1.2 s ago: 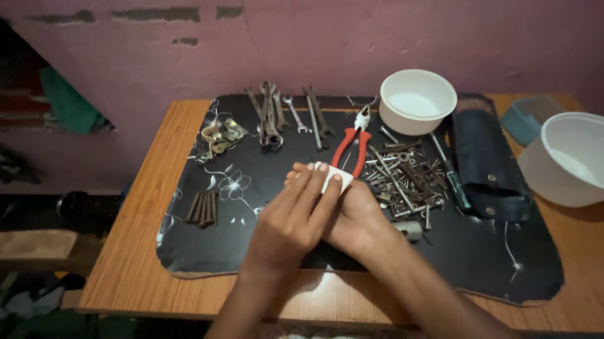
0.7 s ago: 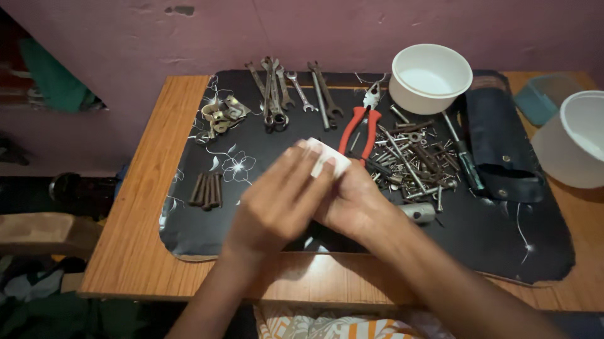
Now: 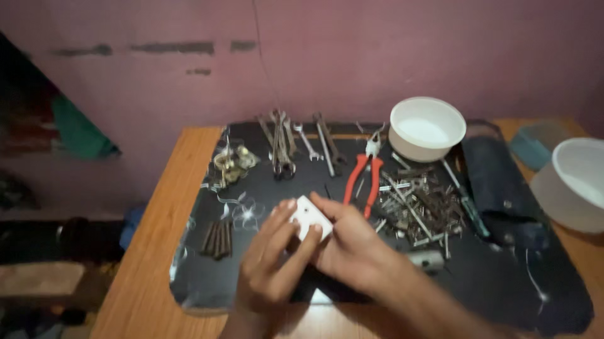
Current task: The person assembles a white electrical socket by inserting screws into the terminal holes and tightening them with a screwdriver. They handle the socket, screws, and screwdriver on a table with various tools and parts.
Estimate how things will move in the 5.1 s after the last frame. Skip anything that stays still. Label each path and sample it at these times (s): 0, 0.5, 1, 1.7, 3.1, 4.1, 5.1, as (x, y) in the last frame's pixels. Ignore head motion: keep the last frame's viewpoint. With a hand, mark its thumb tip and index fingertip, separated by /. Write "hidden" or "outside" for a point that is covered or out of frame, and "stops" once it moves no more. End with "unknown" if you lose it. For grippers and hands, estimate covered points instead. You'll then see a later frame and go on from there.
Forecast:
white socket faceplate: (311, 219) (310, 225) (317, 226) (320, 227) (303, 202) (296, 216) (293, 213)
left hand: (308, 241)/(320, 223) (307, 244)/(311, 236) (306, 242)/(309, 241) (311, 239)/(310, 240) (300, 218)/(295, 203) (301, 225)/(294, 202) (293, 220)/(288, 197)
right hand: (315, 195)/(291, 203) (317, 192)/(284, 205) (323, 191)/(290, 206) (332, 196)/(304, 206) (334, 205)/(322, 166) (314, 225)/(307, 204) (318, 207)/(311, 195)

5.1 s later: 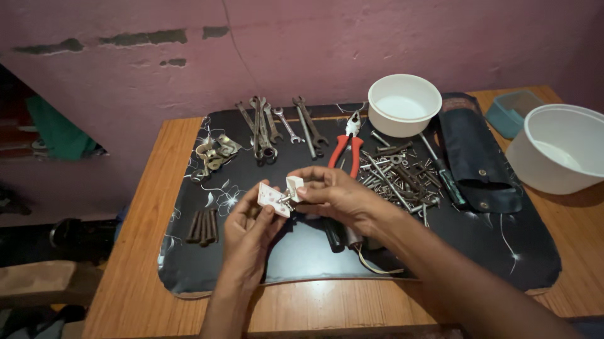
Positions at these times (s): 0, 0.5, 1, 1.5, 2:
white socket faceplate: (273, 200) (266, 183) (233, 205) (238, 241) (256, 239)
small white socket terminal block: (295, 188) (294, 187) (303, 185) (296, 228) (291, 230)
left hand: (272, 206)/(268, 184) (272, 197)/(262, 169) (232, 206)/(230, 181) (248, 252)/(236, 219) (258, 250)/(242, 224)
right hand: (296, 192)/(291, 180) (296, 196)/(288, 178) (307, 193)/(296, 172) (300, 245)/(304, 227) (316, 242)/(312, 234)

